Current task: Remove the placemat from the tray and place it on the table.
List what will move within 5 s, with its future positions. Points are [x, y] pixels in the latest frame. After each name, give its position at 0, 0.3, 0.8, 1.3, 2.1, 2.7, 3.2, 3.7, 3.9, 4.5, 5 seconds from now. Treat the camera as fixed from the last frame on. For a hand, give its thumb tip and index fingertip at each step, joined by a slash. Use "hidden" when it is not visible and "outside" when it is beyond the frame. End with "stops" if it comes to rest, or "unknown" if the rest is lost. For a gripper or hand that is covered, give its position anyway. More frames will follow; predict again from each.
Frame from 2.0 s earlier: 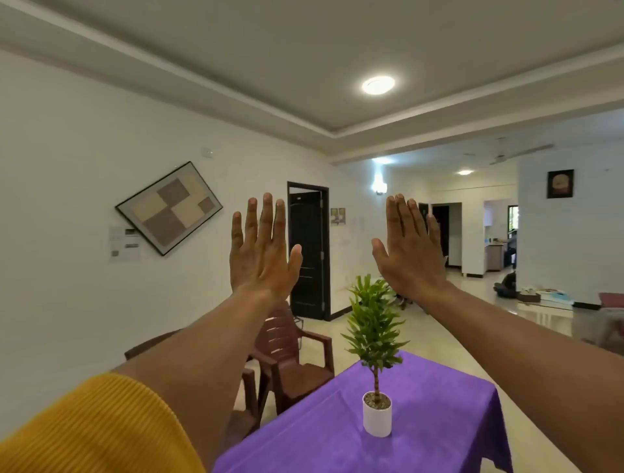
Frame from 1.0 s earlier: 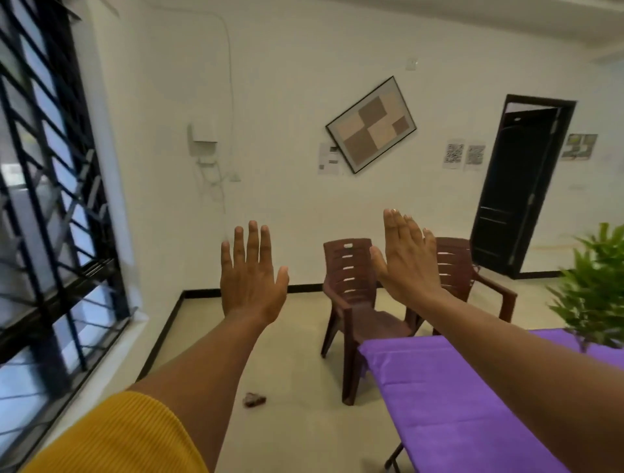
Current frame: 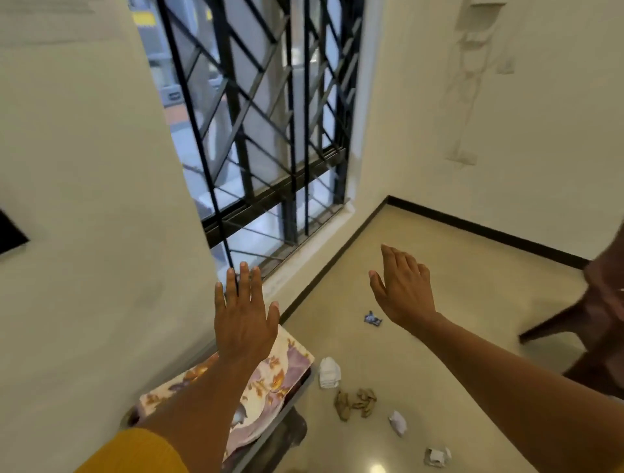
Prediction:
gray plastic tray with dishes: [239, 414] [239, 414] [239, 414] [227, 397] [228, 403] [227, 397] [249, 373] [321, 371] [369, 403] outside hidden
floral placemat: [239, 392] [239, 392] [239, 392] [227, 385] [230, 392] [230, 388] [252, 364] [328, 361] [378, 390] outside hidden
left hand: [274, 303]/[253, 271] [252, 337]/[222, 316] [188, 401]/[151, 399] [176, 424]/[128, 448] [174, 435]/[146, 470] [168, 429]/[156, 441] [175, 373]/[155, 398] [250, 327]/[234, 328] [300, 332]/[283, 328] outside outside
right hand: [372, 271]/[385, 248] [333, 283]/[337, 264] [273, 327]/[275, 313] [266, 340]/[278, 323] [272, 344]/[283, 333] [276, 343]/[286, 335] [316, 323]/[329, 323] [425, 363]/[440, 369] [503, 435]/[514, 442] unknown

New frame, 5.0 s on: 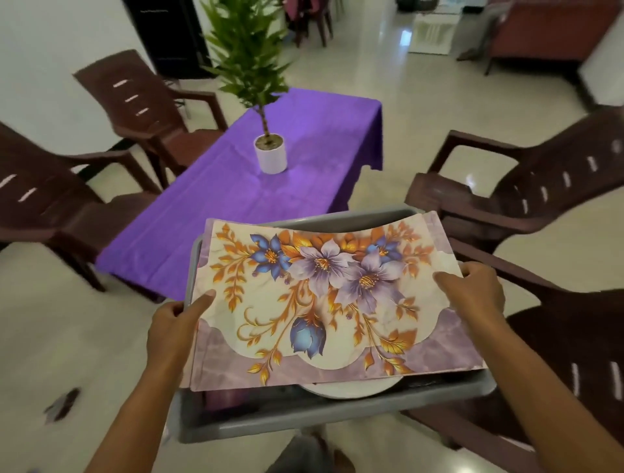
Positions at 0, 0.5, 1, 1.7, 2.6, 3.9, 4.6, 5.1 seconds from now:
gray plastic tray with dishes: [327, 320] [402, 260] [477, 271] [450, 310] [338, 267] stops
floral placemat: [327, 300] [404, 281] [454, 295] [440, 321] [447, 319] [417, 255] [231, 208] [205, 219]
left hand: [215, 292]/[206, 308] [324, 227]/[311, 246] [386, 250]/[376, 259] [392, 287]/[377, 290] [397, 292]/[386, 294] [331, 264]/[332, 257] [157, 238]/[150, 231] [147, 253]/[140, 245]
right hand: [435, 272]/[442, 276] [512, 312]/[518, 317] [542, 337]/[548, 339] [503, 362]/[506, 367] [503, 358]/[516, 361] [502, 277]/[500, 265] [309, 215]/[308, 204] [274, 222]/[270, 211]

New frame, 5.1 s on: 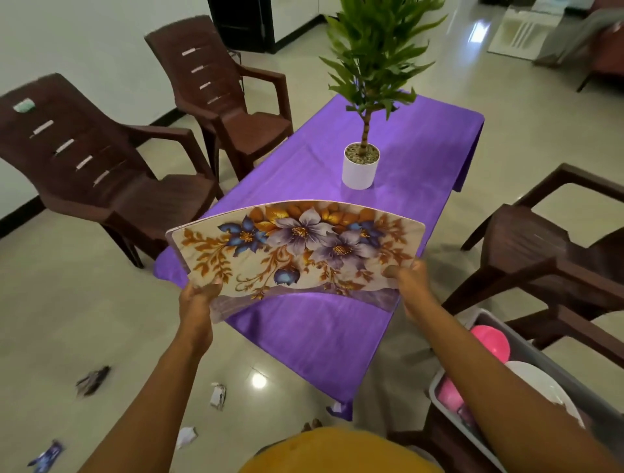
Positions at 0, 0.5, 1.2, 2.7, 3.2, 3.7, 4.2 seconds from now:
floral placemat: [297, 254] [301, 263] [293, 259] [314, 233] [329, 243] [367, 273] [358, 284]
floral placemat: hidden hidden hidden hidden [259, 200] [238, 218] [211, 202]
left hand: [223, 282]/[216, 269] [218, 281]/[214, 273] [214, 280]/[206, 277] [246, 238]/[249, 230] [247, 243]/[249, 236] [195, 251]/[193, 243] [174, 255]/[168, 242]
right hand: [383, 273]/[383, 260] [385, 264]/[392, 257] [317, 231]/[303, 225] [372, 226]/[369, 225] [389, 249]/[388, 234] [413, 272]/[420, 267] [400, 310]/[403, 301]

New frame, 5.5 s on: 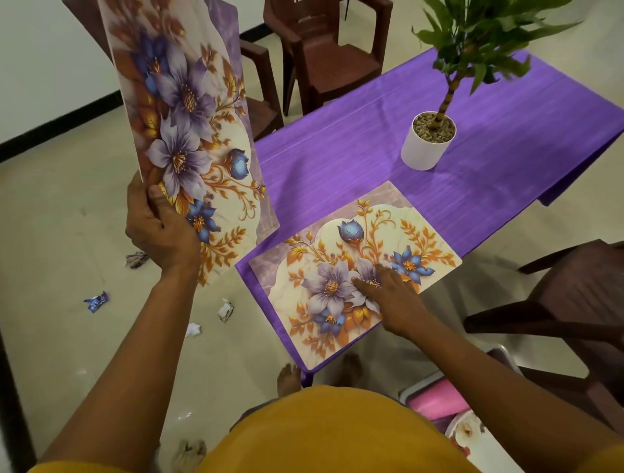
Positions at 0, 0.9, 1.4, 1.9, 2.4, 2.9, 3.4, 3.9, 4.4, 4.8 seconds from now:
floral placemat: [353, 268] [346, 273] [324, 309] stops
floral placemat: [195, 132] [223, 144] [267, 173] [312, 210] [357, 185] [382, 161] [416, 155] [512, 171] [571, 151] [561, 140]
floral placemat: hidden hidden hidden hidden hidden hidden [288, 83] [368, 126] [444, 111] [592, 52]
left hand: [147, 186]/[144, 173] [175, 193]/[173, 180] [206, 209]/[212, 196] [244, 234]/[249, 218] [286, 217]/[301, 212] [321, 213]/[329, 204] [340, 204]/[343, 195] [317, 168]/[320, 161] [391, 106]/[372, 107] [578, 43]/[569, 37]
right hand: [371, 314]/[356, 274] [376, 322]/[353, 281] [397, 248]/[386, 234] [386, 205]/[389, 196] [434, 191]/[439, 176] [453, 150]/[465, 143] [488, 129]/[484, 117] [574, 132]/[575, 122] [580, 103]/[573, 100] [551, 99]/[534, 105]

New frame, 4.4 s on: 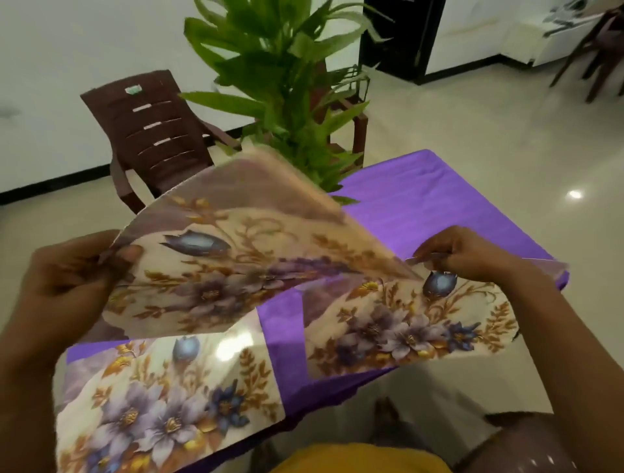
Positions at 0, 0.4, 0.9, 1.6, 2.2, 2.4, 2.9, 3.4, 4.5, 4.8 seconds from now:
floral placemat: [414, 317] [431, 298] [421, 304] [422, 304] [419, 296] [417, 293] [416, 296] [419, 293] [408, 304] [408, 304]
floral placemat: [244, 254] [342, 236] [375, 220] [404, 193] [407, 187] [404, 182] [413, 175] [431, 173] [507, 167] [503, 171]
left hand: [124, 255]/[128, 247] [275, 236]/[282, 225] [330, 217]/[329, 200] [362, 192]/[363, 173] [374, 180]/[366, 169] [374, 178]/[366, 165] [382, 172]/[378, 159] [399, 164]/[396, 153] [471, 166]/[473, 164] [456, 172]/[458, 170]
right hand: [430, 264]/[416, 261] [432, 245]/[415, 248] [427, 267]/[404, 242] [456, 343]/[422, 294] [452, 338]/[419, 286] [449, 336]/[416, 284] [448, 332]/[415, 284] [438, 315]/[422, 268] [542, 169]/[545, 169] [548, 166]/[550, 166]

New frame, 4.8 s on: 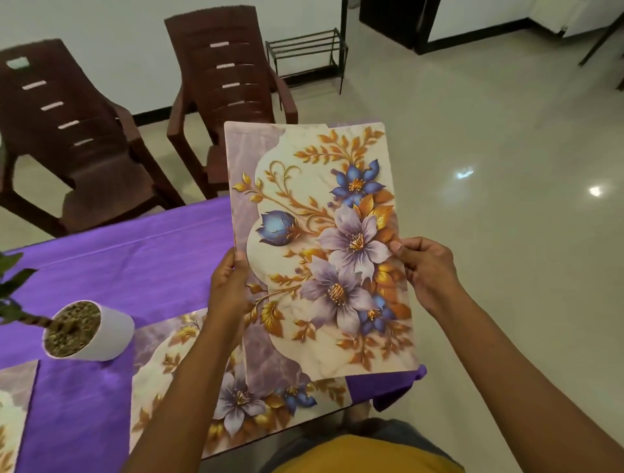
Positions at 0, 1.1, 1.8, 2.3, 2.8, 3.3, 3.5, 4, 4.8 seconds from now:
floral placemat: [320, 252] [501, 197] [443, 143] [357, 111] [289, 119] [263, 159] [257, 175] [257, 203] [253, 203]
floral placemat: hidden [405, 205] [374, 139] [303, 131] [272, 156] [290, 192] [292, 207] [316, 204] [333, 148]
left hand: [241, 255]/[256, 247] [396, 230]/[387, 221] [372, 160]/[368, 155] [301, 142]/[293, 139] [272, 170]/[262, 172] [318, 198]/[302, 216] [326, 218]/[309, 229] [359, 199]/[350, 218] [375, 122]/[375, 147]
right hand: [391, 247]/[393, 247] [559, 190]/[558, 176] [493, 125]/[484, 118] [392, 90]/[383, 82] [296, 85]/[286, 85] [250, 128]/[241, 131] [240, 145]/[231, 147] [238, 176]/[227, 175] [249, 180]/[252, 200]

